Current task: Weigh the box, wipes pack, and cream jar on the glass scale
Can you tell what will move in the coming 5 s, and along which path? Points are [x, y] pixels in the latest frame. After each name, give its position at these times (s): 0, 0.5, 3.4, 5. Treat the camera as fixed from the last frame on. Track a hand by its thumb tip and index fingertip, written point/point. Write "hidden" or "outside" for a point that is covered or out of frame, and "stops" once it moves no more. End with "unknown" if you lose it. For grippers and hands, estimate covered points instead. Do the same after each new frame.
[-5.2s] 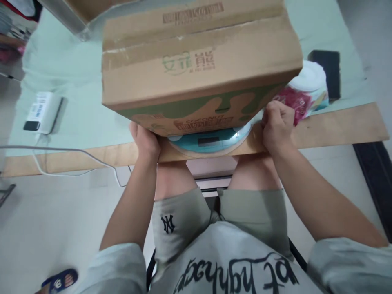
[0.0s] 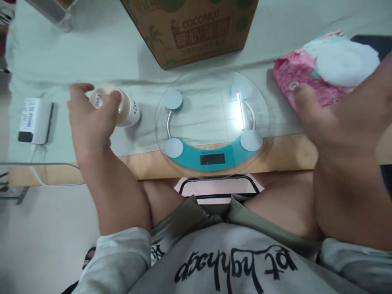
pink wet wipes pack: [325, 72] [325, 75] [220, 115] [315, 78]
Dove cream jar: [116, 106] [147, 82] [101, 102] [101, 102]
left hand: [117, 109]/[93, 89] [179, 111]/[102, 32] [134, 79]/[137, 108] [192, 96]/[169, 125]
right hand: [285, 98]/[387, 10] [231, 128]/[228, 108] [231, 130]/[215, 99] [219, 140]/[224, 92]

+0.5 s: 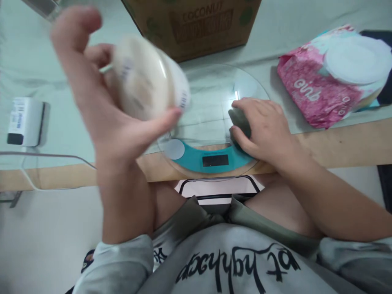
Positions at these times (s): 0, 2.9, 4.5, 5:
pink wet wipes pack: [334, 75] [225, 116] [324, 78] [324, 78]
Dove cream jar: [149, 82] [98, 103] stops
left hand: [182, 112]/[98, 26] [135, 78]/[137, 108] [197, 97]/[171, 127] unknown
right hand: [234, 129]/[231, 108] [237, 132]/[222, 100] [223, 142]/[228, 92] [211, 148]/[214, 111]

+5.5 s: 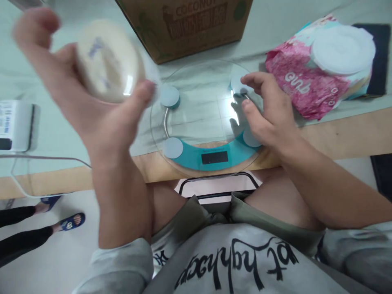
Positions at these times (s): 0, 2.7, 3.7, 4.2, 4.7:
pink wet wipes pack: [320, 67] [278, 63] [222, 104] [320, 67] [320, 67]
Dove cream jar: [115, 65] [83, 99] stops
left hand: [157, 106]/[79, 43] [130, 86]/[132, 55] [66, 59]/[101, 77] [117, 67]/[139, 95] [100, 73]/[69, 72]
right hand: [245, 104]/[240, 81] [251, 106]/[317, 5] [238, 117]/[225, 74] [255, 106]/[273, 45] [215, 135]/[211, 110]

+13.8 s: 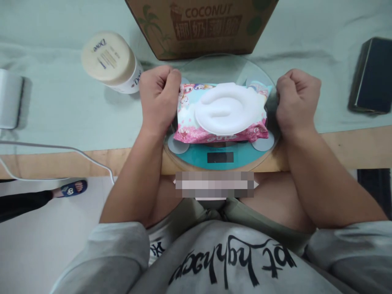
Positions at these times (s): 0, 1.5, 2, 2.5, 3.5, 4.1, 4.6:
pink wet wipes pack: [223, 112] [332, 69] [335, 70] stops
Dove cream jar: [112, 63] [112, 63] [115, 61] [149, 43] [228, 104] [230, 104] [131, 77]
left hand: [174, 72]/[159, 94] [87, 51]/[125, 93] [125, 82]/[82, 61] [160, 104]/outside [191, 95]/[184, 101] [240, 144]/[241, 66] [130, 88]/[76, 32]
right hand: [279, 77]/[278, 96] [339, 80]/[389, 37] [218, 143]/[207, 123] [241, 120]/[232, 90] [254, 110]/[241, 95] stops

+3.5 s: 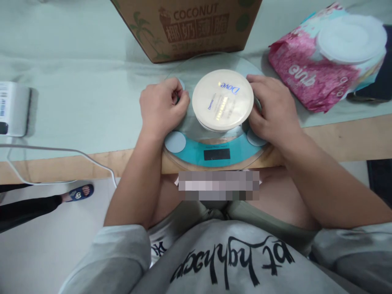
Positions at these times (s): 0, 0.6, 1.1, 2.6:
pink wet wipes pack: [328, 57] [328, 57] [328, 57] [228, 102]
Dove cream jar: [222, 101] [222, 101] [125, 81] [127, 81]
left hand: [185, 95]/[178, 101] [233, 139]/[228, 62] [125, 91]/[71, 41] [188, 87]/[187, 74]
right hand: [248, 105]/[235, 91] [250, 106]/[237, 90] [250, 103]/[235, 90] [273, 78]/[253, 68]

